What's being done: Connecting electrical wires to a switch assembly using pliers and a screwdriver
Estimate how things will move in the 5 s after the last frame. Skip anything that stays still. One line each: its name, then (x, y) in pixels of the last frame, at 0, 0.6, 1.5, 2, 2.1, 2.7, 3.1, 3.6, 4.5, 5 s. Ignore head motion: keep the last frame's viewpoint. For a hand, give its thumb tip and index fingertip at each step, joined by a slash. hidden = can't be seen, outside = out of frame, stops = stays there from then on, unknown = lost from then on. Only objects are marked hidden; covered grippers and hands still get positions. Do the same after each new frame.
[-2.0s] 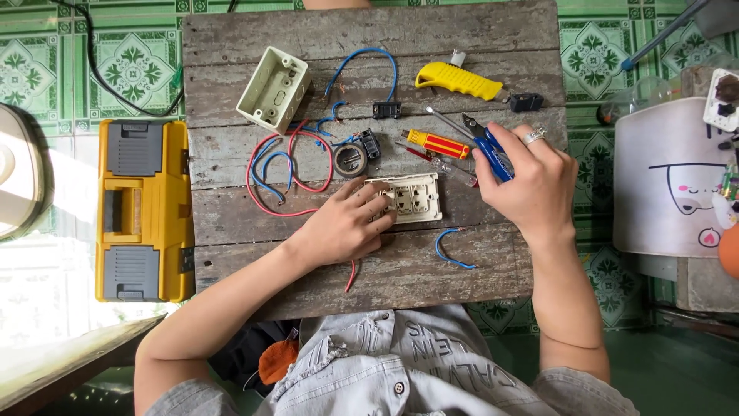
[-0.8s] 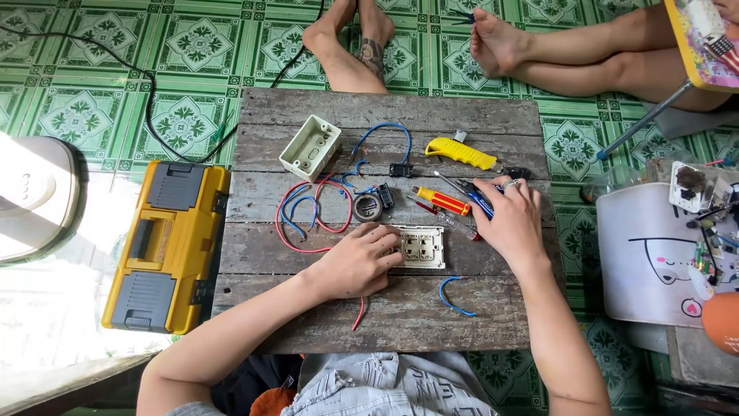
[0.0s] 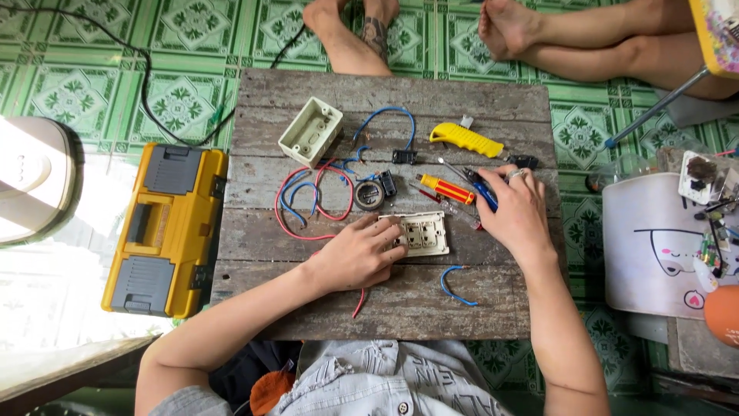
blue-handled cutting pliers: (482, 186) (489, 182) (488, 187) (496, 182) stops
black switch module with short blue wire: (388, 184) (388, 184) (395, 184) (413, 229) (415, 229) (435, 215) (446, 213) (490, 191) (503, 184) (504, 187)
red and yellow screwdriver handle: (447, 188) (447, 188) (447, 188) (447, 188) (447, 188) (447, 188) (447, 188) (447, 188) (460, 194) (461, 196)
left hand: (388, 261)/(401, 250) (402, 164)/(402, 150) (395, 199)/(394, 170) (405, 243)/(420, 213) (408, 242)/(421, 213) (421, 239)/(421, 216) (388, 205)/(397, 196) (355, 184)/(362, 174) (451, 193)/(447, 195) (441, 195)/(445, 195)
right hand: (480, 197)/(481, 174) (483, 185)/(487, 165) (472, 190)/(474, 172) (419, 246)/(422, 224) (420, 243)/(424, 222) (439, 221)/(439, 215) (448, 221)/(459, 211) (494, 195)/(513, 176) (512, 189)/(533, 170) (513, 189)/(532, 172)

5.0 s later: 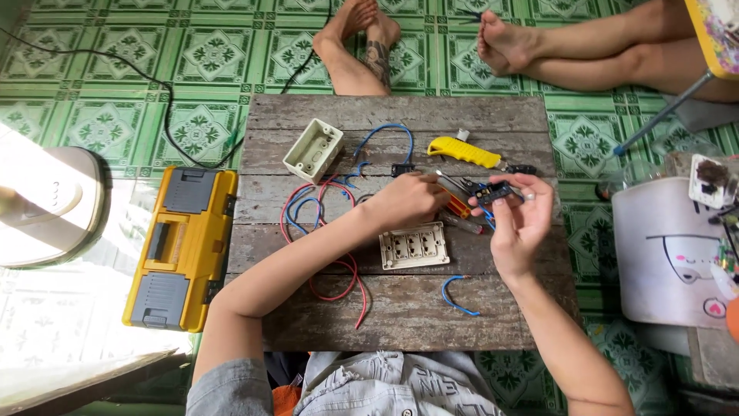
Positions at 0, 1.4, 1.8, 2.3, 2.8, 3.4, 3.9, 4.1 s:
white switch faceplate: (413, 246) (413, 246) (413, 246) (413, 246) (414, 247) (392, 268) stops
black switch module with short blue wire: (493, 193) (452, 203) (452, 206) (453, 206) (453, 207) (430, 236) (410, 250) (409, 251)
red and yellow screwdriver handle: (456, 205) (438, 187) stops
left hand: (437, 204)/(441, 204) (447, 195)/(453, 192) (447, 198)/(456, 194) (453, 222)/(462, 192) (391, 272)/(392, 227) (385, 246)/(396, 206) (398, 222)/(408, 243) (396, 221)/(402, 244)
right hand: (502, 195)/(519, 177) (454, 213)/(464, 194) (450, 217)/(462, 198) (454, 215)/(470, 190) (450, 214)/(454, 193) (437, 242)/(433, 218) (414, 257)/(413, 238) (412, 260)/(412, 242)

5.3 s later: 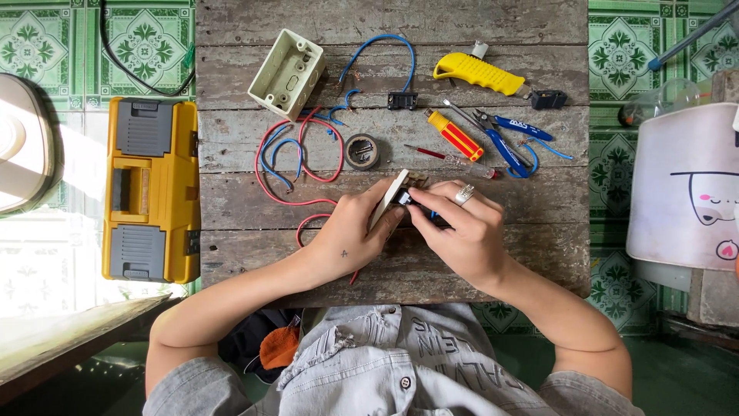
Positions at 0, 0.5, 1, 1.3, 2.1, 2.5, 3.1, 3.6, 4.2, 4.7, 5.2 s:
white switch faceplate: (391, 199) (393, 192) (398, 194) (402, 191) (410, 218) (403, 213) stops
black switch module with short blue wire: (404, 198) (396, 182) (400, 181) (403, 187) (400, 209) (387, 207) stops
silver metal screwdriver shaft: (469, 118) (469, 118) (469, 118) (469, 118) (469, 118) (469, 118) (474, 117) (479, 118) (529, 112) (499, 158) (494, 147)
left hand: (397, 208)/(409, 180) (382, 188)/(394, 173) (392, 185)/(395, 172) (394, 194)/(388, 182) (401, 224)/(403, 198) (386, 214)/(383, 188) (381, 216)/(371, 182) (370, 182)/(356, 162) (388, 165)/(383, 159) (389, 164)/(387, 159) (387, 164)/(399, 165)
right hand: (409, 198)/(408, 195) (470, 223)/(445, 176) (406, 190)/(415, 168) (407, 195)/(421, 168) (408, 220)/(407, 184) (489, 123)/(485, 122) (481, 123)/(478, 117) (478, 125)/(487, 124) (539, 96)/(542, 96) (498, 140)/(499, 138) (495, 165)/(503, 163)

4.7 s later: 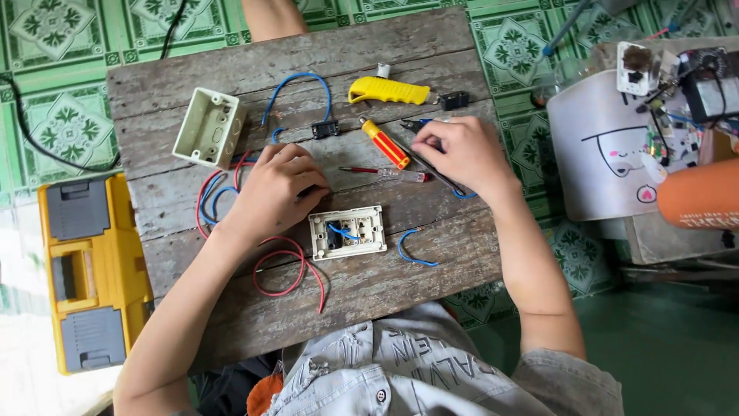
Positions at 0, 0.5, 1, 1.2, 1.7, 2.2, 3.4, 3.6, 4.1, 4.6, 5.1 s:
white switch faceplate: (348, 232) (348, 232) (348, 232) (348, 232) (348, 232) (348, 232) (349, 190) stops
black switch module with short blue wire: (334, 235) (334, 235) (334, 235) (334, 235) (334, 235) (334, 235) (337, 199) stops
silver metal screwdriver shaft: (423, 162) (418, 152) (413, 151) (388, 171) (383, 176) (391, 177) (380, 192) (376, 192) (356, 193) (353, 193) (346, 191)
clear and red tester screwdriver: (388, 172) (388, 172) (388, 172) (388, 172) (388, 172) (388, 172) (366, 162) (362, 157) stops
left hand: (324, 189)/(321, 186) (316, 190)/(326, 189) (330, 212)/(335, 210) (334, 211)/(335, 209) (322, 203)/(325, 208) (331, 220)/(326, 199) (339, 210)/(338, 183) (338, 209)/(337, 185) (336, 212)/(334, 188) (334, 216)/(329, 175) (334, 217)/(327, 178)
right hand: (417, 146)/(417, 145) (423, 168)/(430, 165) (424, 142)/(413, 134) (400, 164)/(393, 161) (391, 175)/(388, 172) (397, 173)/(398, 170) (363, 196)/(368, 187) (363, 195)/(366, 186) (348, 196)/(342, 191) (341, 201)/(342, 199) (332, 205)/(335, 195)

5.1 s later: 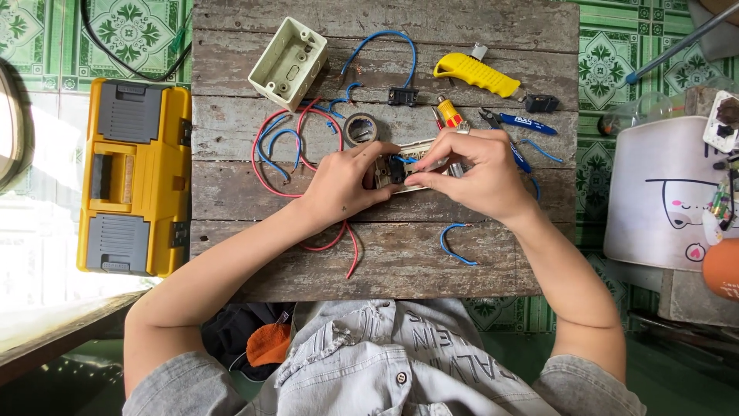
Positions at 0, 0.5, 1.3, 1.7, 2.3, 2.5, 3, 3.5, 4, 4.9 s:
silver metal screwdriver shaft: (433, 166) (420, 264) (450, 196) (467, 158) (442, 172) (440, 170) (439, 174) (437, 174) (431, 181) (439, 169)
right hand: (411, 176)/(419, 167) (438, 193)/(407, 214) (415, 248)/(404, 249) (449, 164)/(443, 159) (416, 174)/(425, 169) (417, 174)/(426, 168) (417, 178)/(417, 177) (413, 177)/(421, 173) (411, 183)/(406, 173) (418, 178)/(417, 173)

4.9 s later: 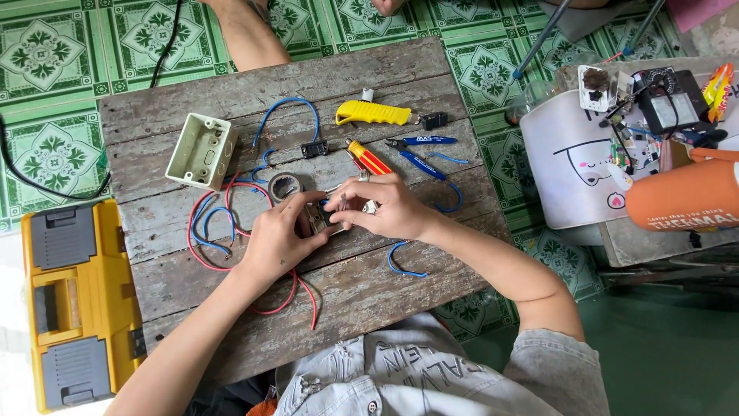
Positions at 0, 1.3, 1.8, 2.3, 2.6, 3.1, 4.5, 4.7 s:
silver metal screwdriver shaft: (349, 205) (353, 210) (351, 212) (349, 212) stops

